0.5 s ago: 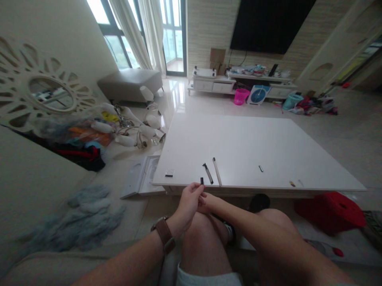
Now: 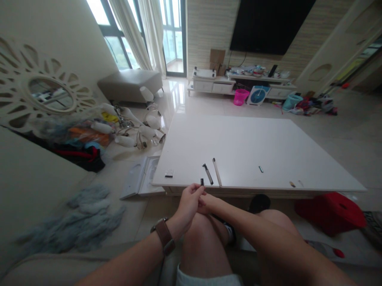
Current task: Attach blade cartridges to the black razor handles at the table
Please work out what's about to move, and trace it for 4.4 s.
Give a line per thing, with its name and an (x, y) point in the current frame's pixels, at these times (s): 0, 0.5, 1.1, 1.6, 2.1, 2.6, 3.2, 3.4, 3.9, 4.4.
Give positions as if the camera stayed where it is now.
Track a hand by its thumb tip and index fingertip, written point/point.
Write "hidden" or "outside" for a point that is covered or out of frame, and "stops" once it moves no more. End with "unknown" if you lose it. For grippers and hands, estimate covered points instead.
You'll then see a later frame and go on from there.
black razor blade cartridge: (202, 182) (204, 183) (205, 184) (206, 185) (202, 182) (200, 182) (180, 159) (185, 167) (189, 169) (191, 171)
black razor handle: (208, 175) (208, 175) (207, 172) (204, 166) (207, 166) (206, 171) (205, 172) (205, 172) (208, 164) (205, 178)
left hand: (205, 187)/(204, 190) (208, 188)/(207, 189) (209, 189)/(206, 190) (205, 187)/(205, 185) (202, 182)/(196, 183) (201, 181)/(198, 179) (183, 160)/(183, 159) (186, 165)/(188, 164) (192, 172)/(190, 167) (194, 176)/(194, 171)

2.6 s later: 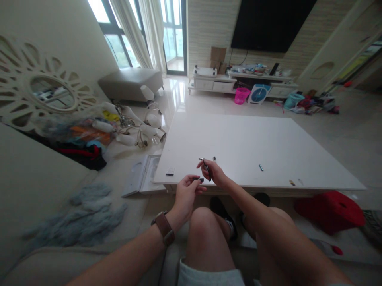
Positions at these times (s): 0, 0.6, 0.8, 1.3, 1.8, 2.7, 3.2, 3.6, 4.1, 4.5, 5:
black razor blade cartridge: (201, 180) (182, 157) (186, 164) (190, 167) (192, 169) (195, 175) (195, 177) (194, 173) (192, 173) (191, 171) (191, 168)
left hand: (202, 178)/(199, 177) (184, 158)/(184, 157) (187, 163)/(189, 162) (193, 169)/(191, 165) (195, 173)/(195, 169) (195, 178)/(195, 171) (197, 181)/(197, 174) (197, 179)/(198, 174) (194, 175)/(193, 173) (194, 172)/(193, 170) (196, 172)/(196, 171)
right hand: (204, 161)/(198, 168) (203, 159)/(197, 171) (203, 159)/(197, 171) (207, 161)/(204, 165) (201, 175)/(199, 175) (199, 175)/(198, 175) (198, 176)/(197, 179) (201, 173)/(199, 182) (202, 173)/(195, 177) (203, 172)/(195, 177) (201, 174)/(200, 183)

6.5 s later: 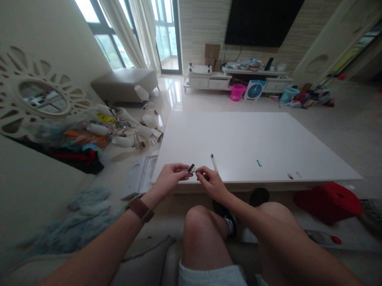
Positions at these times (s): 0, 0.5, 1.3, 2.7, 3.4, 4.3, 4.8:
black razor blade cartridge: (191, 168) (190, 168) (190, 167) (196, 173) hidden (199, 167) (199, 166)
black razor handle: (203, 176) (203, 175) (203, 175) (194, 178) (186, 174) (189, 184) (189, 186)
left hand: (192, 172)/(192, 169) (192, 170)/(190, 168) (193, 172)/(191, 168) (199, 178)/(199, 175) (196, 179)/(195, 177) (200, 173)/(199, 182) (200, 174)/(200, 182)
right hand: (196, 174)/(194, 175) (197, 173)/(195, 175) (197, 173)/(195, 175) (197, 171)/(196, 170) (194, 177)/(194, 175) (202, 166)/(202, 165) (203, 165)/(201, 165)

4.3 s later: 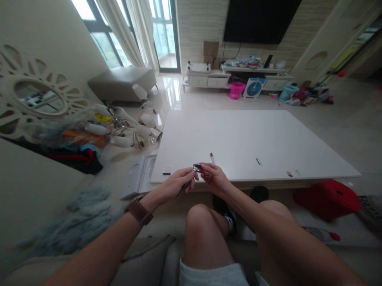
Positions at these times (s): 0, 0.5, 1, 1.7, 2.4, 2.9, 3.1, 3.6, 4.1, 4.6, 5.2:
black razor handle: (188, 184) (187, 185) (188, 185) (188, 185) (190, 184) (192, 178) stops
right hand: (201, 165)/(200, 164) (202, 164)/(200, 164) (203, 164)/(200, 165) (201, 166)/(203, 164) (199, 167)/(200, 168) (200, 170)/(198, 168) (201, 170)/(198, 167) (203, 171)/(199, 166) (203, 172)/(199, 166) (202, 174)/(199, 168) (200, 174)/(198, 169)

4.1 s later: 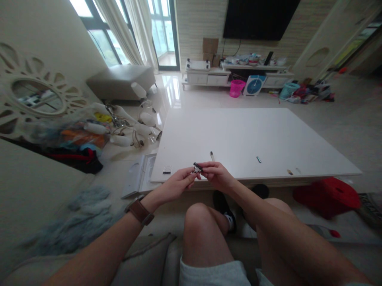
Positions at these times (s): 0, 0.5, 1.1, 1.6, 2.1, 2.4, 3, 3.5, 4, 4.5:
black razor blade cartridge: (198, 166) (197, 167) (197, 168) (198, 169) (191, 172) (190, 174) (187, 180) (184, 175) (170, 174) (168, 176)
black razor handle: (193, 175) (193, 174) (192, 175) (190, 177) (188, 176) (186, 179) (182, 183) (182, 179) (178, 192) (178, 191)
left hand: (200, 174)/(199, 180) (198, 175)/(199, 181) (197, 177)/(199, 181) (200, 178)/(199, 183) (198, 179)/(192, 188) (186, 166)/(186, 186) (188, 176)/(177, 185) (186, 167)/(174, 186) (179, 161)/(168, 187) (175, 155)/(171, 190)
right hand: (203, 171)/(199, 165) (202, 172)/(199, 166) (200, 173)/(199, 167) (201, 171)/(201, 167) (194, 177)/(194, 182) (180, 220)/(185, 221) (179, 225)/(180, 224) (180, 219)/(183, 220) (180, 217)/(187, 219) (181, 217)/(187, 218)

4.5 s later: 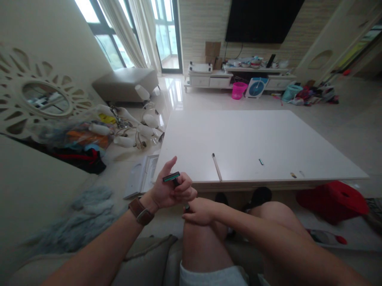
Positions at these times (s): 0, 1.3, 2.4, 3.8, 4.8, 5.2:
black razor blade cartridge: (171, 177) (186, 165) (191, 164) (198, 171) stops
black razor handle: (180, 192) (181, 184) (184, 182) (191, 176) stops
left hand: (178, 157)/(173, 191) (181, 163)/(187, 169) (187, 169)/(190, 169) (197, 180)/(196, 175) (196, 176)/(194, 180) (194, 175)/(194, 176)
right hand: (183, 218)/(188, 219) (182, 219)/(187, 220) (183, 215)/(188, 215) (199, 174)/(196, 174) (197, 175)/(196, 172) (197, 173)/(195, 170)

